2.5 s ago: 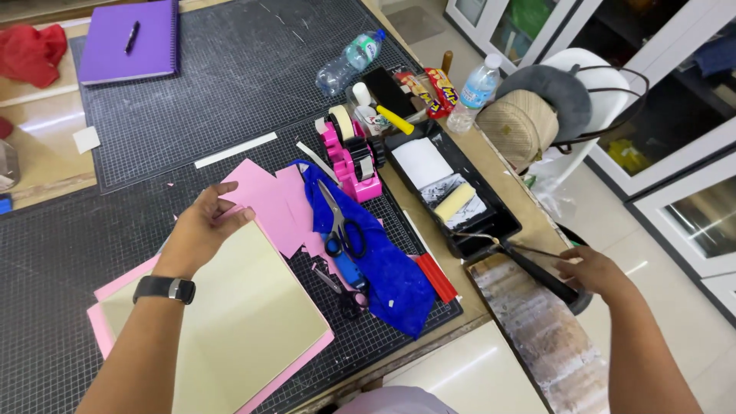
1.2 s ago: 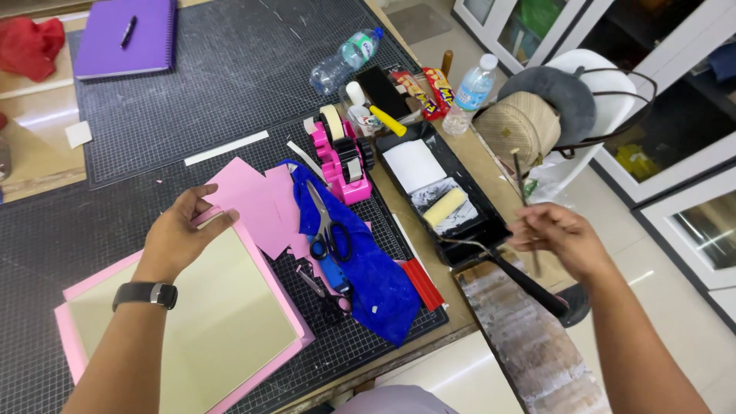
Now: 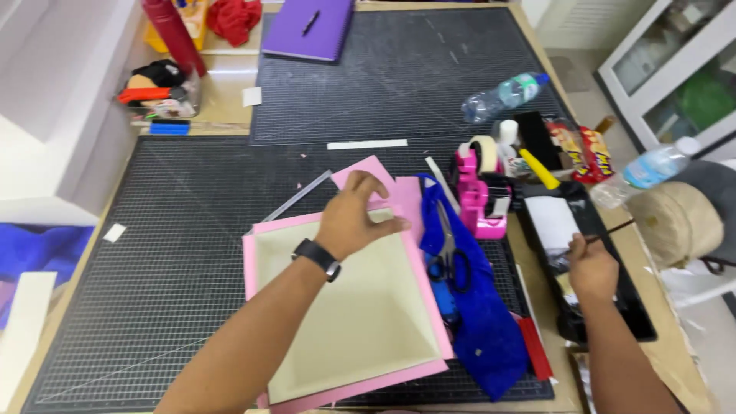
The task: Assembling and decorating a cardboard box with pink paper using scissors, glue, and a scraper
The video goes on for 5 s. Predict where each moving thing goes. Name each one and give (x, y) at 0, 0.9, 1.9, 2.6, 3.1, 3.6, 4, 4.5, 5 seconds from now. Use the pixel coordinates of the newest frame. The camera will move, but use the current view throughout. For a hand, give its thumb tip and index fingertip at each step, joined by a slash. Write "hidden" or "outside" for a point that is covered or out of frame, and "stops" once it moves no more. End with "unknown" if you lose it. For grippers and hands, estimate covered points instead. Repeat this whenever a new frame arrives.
pink paper-covered cardboard box: (345, 308) (350, 308) (340, 306) (344, 308) (346, 311) (340, 313) (329, 251) (349, 266) (348, 278)
thin brown glue brush: (604, 233) (451, 245) (449, 282) (450, 283) (450, 284) (449, 284) (482, 295) (537, 283) (465, 250)
left hand: (409, 226)/(385, 199) (394, 237)/(384, 211) (382, 199)/(379, 171) (373, 212)/(412, 172) (384, 220)/(405, 160) (326, 246)/(341, 163) (375, 176)/(398, 163) (443, 327)/(487, 353) (319, 196)/(307, 132)
right hand: (577, 234)/(578, 249) (421, 227)/(412, 229) (406, 261)/(433, 239) (406, 263)/(436, 242) (408, 267)/(438, 245) (408, 269)/(439, 248) (465, 268)/(483, 248) (542, 270)/(532, 247) (428, 230)/(433, 215)

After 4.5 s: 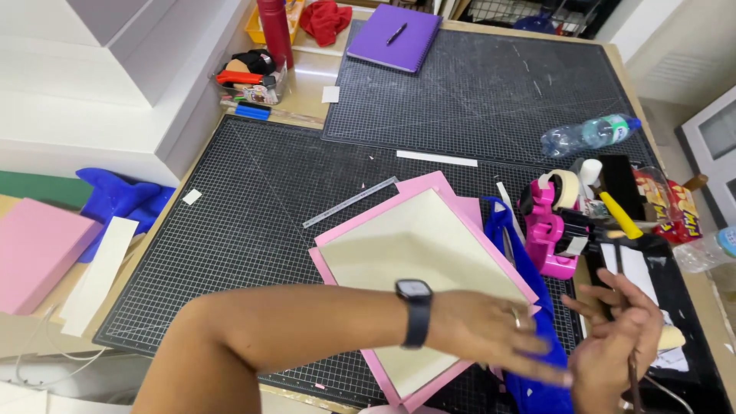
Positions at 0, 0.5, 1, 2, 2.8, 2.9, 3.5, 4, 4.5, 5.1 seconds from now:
pink paper-covered cardboard box: (423, 267) (420, 279) (430, 299) (427, 300) (430, 306) (429, 307) (427, 306) (403, 281) (395, 263) (403, 240)
thin brown glue brush: (627, 322) (562, 271) (448, 226) (471, 225) (552, 304) (555, 306) (653, 331) outside outside (722, 386)
blue cloth: (538, 328) (538, 328) (538, 328) (538, 328) (538, 328) (538, 328) (538, 328) (538, 328) (538, 328) (614, 333)
left hand: (511, 347)/(566, 382) (397, 196)/(397, 133) (387, 223)/(389, 192) (388, 224)/(387, 198) (386, 206)/(427, 175) (384, 204)/(432, 178) (414, 212)/(430, 206) (410, 188)/(453, 193) (418, 172)/(472, 185) (573, 323)/(570, 320)
right hand: (638, 309)/(624, 285) (526, 246)/(529, 232) (413, 216)/(410, 208) (442, 209)/(434, 203) (533, 283)/(521, 261) (533, 285)/(523, 265) (645, 312)/(656, 293) outside outside (594, 329)/(573, 318)

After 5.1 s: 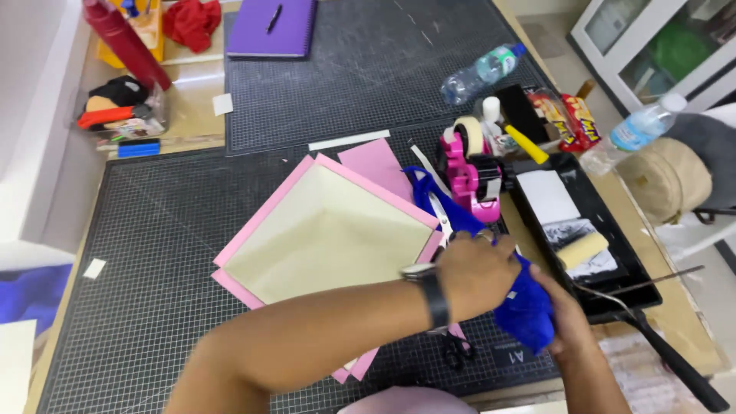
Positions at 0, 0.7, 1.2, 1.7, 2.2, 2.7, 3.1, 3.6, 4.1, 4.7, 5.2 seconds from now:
pink paper-covered cardboard box: (328, 244) (328, 244) (328, 244) (295, 246) (278, 255) (278, 255) (278, 255) (276, 267) stops
blue cloth: (520, 297) (509, 281) (507, 239) (492, 258) stops
large black-handled scissors: (443, 222) (443, 222) (443, 222) (443, 222) (423, 250) (441, 193) (419, 171) (427, 187) stops
white bone folder scraper: hidden hidden hidden hidden hidden hidden (406, 213) (410, 226) (414, 226) (391, 214) (365, 193)
left hand: (506, 275)/(505, 271) (515, 276)/(516, 262) (506, 267)/(539, 236) (288, 348)/(306, 269) (301, 329)/(300, 258) (334, 245)/(324, 233) (340, 241)/(325, 239) (372, 251)/(312, 187) (361, 237)/(313, 201) (347, 226)/(326, 205) (342, 226)/(326, 204)
right hand: (530, 270)/(512, 264) (525, 230)/(514, 235) (551, 213)/(551, 212) (441, 263)/(456, 254) (418, 243)/(436, 225) (440, 207)/(439, 181) (408, 171)/(411, 150) (440, 249)/(445, 228) (436, 239)/(439, 228) (403, 225)/(400, 207) (372, 192)/(353, 175)

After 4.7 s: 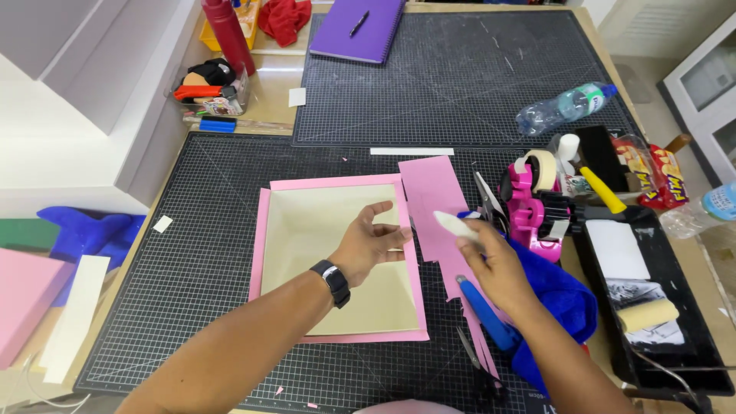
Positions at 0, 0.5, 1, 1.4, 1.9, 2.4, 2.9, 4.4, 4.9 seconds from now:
pink paper-covered cardboard box: (333, 253) (333, 253) (333, 259) (338, 260) (342, 255) (294, 224) (333, 243) (343, 242) (344, 243)
small black scissors: (477, 370) (477, 370) (477, 370) (477, 370) (477, 370) (482, 369) (475, 362) (456, 328) (457, 325)
white bone folder scraper: (466, 231) (440, 205) (451, 315) (460, 320) (559, 309) (526, 309) stops
left hand: (408, 232)/(387, 208) (403, 232)/(389, 207) (423, 270)/(392, 220) (424, 268)/(397, 217) (437, 284)/(409, 231) (280, 217)/(283, 197) (382, 274)/(373, 252) (418, 268)/(413, 250) (418, 269)/(412, 250)
right hand: (462, 243)/(462, 224) (439, 205)/(423, 185) (452, 321)/(427, 289) (458, 325)/(434, 295) (544, 301)/(545, 275) (481, 386)/(496, 386) (491, 385)/(495, 371) (448, 354)/(455, 365) (451, 348)/(458, 362)

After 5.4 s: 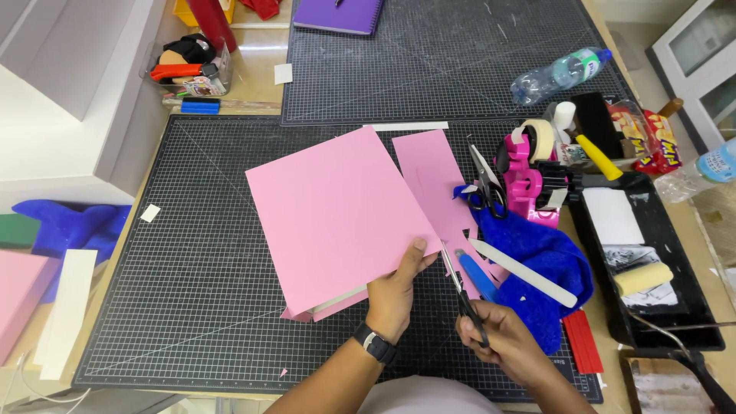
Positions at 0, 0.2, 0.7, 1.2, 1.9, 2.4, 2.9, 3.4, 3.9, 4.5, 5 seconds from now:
small black scissors: (465, 299) (463, 297) (466, 298) (444, 327) (474, 231) (497, 236) (489, 253) (464, 303) (454, 307) stops
left hand: (421, 243)/(414, 226) (420, 244)/(415, 227) (421, 244)/(415, 226) (373, 363)/(376, 325) (384, 291)/(385, 266) (432, 257)/(421, 237) (434, 246)/(427, 231) (464, 326)/(456, 316) (426, 243)/(429, 239) stops
right hand: (460, 321)/(467, 336) (459, 318)/(466, 337) (463, 317)/(475, 337) (445, 350)/(454, 363) (453, 240)/(476, 236) (459, 239)/(498, 231) (455, 259)/(488, 246) (450, 321)/(446, 317) (447, 316)/(446, 331) (454, 314)/(457, 335) (463, 309)/(465, 335)

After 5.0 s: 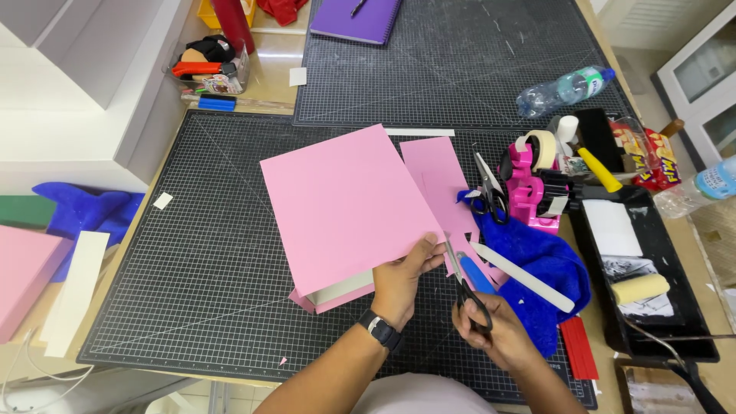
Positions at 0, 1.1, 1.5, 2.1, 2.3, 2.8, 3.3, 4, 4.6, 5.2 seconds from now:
small black scissors: (463, 287) (467, 287) (470, 286) (491, 231) (492, 226) (489, 226) (506, 236) (459, 286) (464, 281) (483, 268)
left hand: (432, 238)/(436, 235) (433, 239)/(437, 236) (434, 240)/(438, 237) (441, 257)/(444, 242) (426, 244)/(429, 224) (421, 239)/(426, 230) (435, 246)/(435, 231) (438, 236)/(439, 229) (437, 237)/(440, 232) (438, 246)/(440, 249)
right hand: (465, 302)/(466, 327) (469, 302)/(470, 329) (468, 305)/(469, 331) (454, 240)/(477, 237) (452, 235)/(474, 235) (445, 232)/(472, 234) (454, 244)/(485, 236) (448, 303)/(453, 318) (455, 299)/(462, 323) (461, 287)/(460, 300)

